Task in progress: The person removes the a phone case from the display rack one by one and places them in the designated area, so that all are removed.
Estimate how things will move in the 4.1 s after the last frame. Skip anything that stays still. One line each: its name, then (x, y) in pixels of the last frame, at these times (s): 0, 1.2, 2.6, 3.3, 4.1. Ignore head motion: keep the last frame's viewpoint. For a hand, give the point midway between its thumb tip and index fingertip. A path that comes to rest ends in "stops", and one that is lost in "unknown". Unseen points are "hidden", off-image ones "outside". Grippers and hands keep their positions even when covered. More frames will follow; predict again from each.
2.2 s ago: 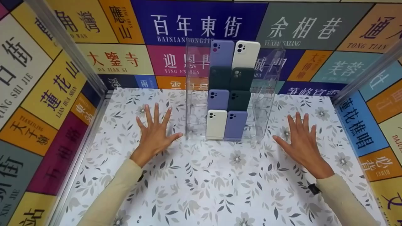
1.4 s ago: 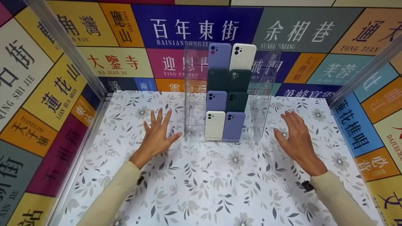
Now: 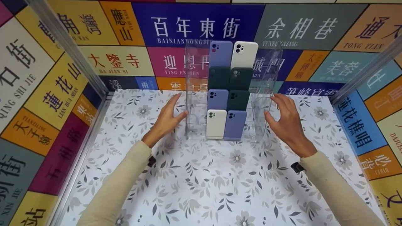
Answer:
left hand: (188, 99) (190, 80) stops
right hand: (272, 101) (273, 73) (259, 69) (251, 102) (246, 113)

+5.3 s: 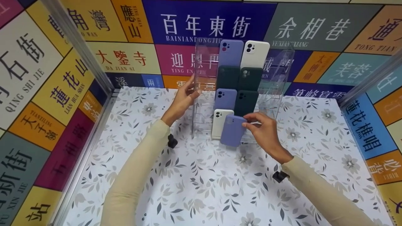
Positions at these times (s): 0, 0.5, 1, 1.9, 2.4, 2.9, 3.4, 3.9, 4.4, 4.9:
purple phone case: (233, 131) (217, 139) (202, 147) (188, 155) (184, 160) (182, 163) stops
right hand: (246, 118) (229, 124) (213, 130) (198, 136) (195, 140) (194, 143) (193, 144) (205, 140) (226, 135) (242, 131)

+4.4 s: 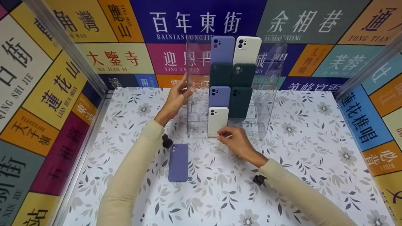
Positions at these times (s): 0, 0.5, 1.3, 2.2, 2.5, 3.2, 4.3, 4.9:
white phone case: (217, 121) (217, 121) (217, 121) (217, 121) (218, 122) (222, 120) (216, 149) (209, 157)
right hand: (222, 133) (238, 128) (239, 117) (230, 109) (229, 110) (234, 108) (227, 133) (219, 138)

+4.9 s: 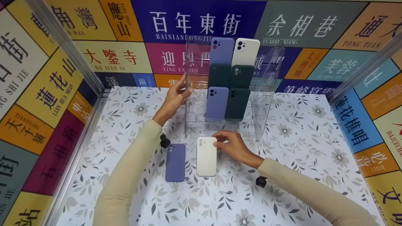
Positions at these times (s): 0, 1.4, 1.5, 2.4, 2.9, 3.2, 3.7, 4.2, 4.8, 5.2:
white phone case: (207, 157) (195, 162) stops
right hand: (217, 138) (205, 143) (204, 144) (205, 143) (215, 137) (222, 131) (234, 121) (246, 111) (253, 96) (252, 92)

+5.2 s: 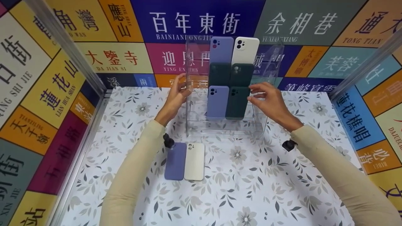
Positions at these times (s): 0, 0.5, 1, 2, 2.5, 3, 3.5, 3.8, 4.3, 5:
dark green phone case: (237, 102) (238, 102) (239, 100) (237, 133) (234, 144) (227, 153) (222, 157) (219, 158) (217, 159) (215, 160)
right hand: (252, 90) (251, 90) (253, 88) (251, 119) (247, 129) (238, 135) (234, 139) (231, 140) (227, 141) (223, 141)

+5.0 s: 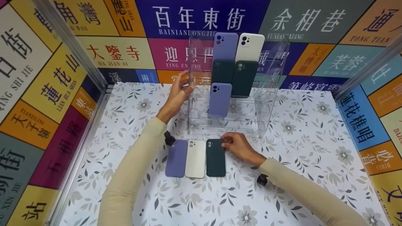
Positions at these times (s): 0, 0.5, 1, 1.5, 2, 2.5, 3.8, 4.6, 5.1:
right hand: (225, 139) (223, 139) (225, 138) (230, 133) (237, 124) (243, 107) (240, 84) (235, 87) (233, 87)

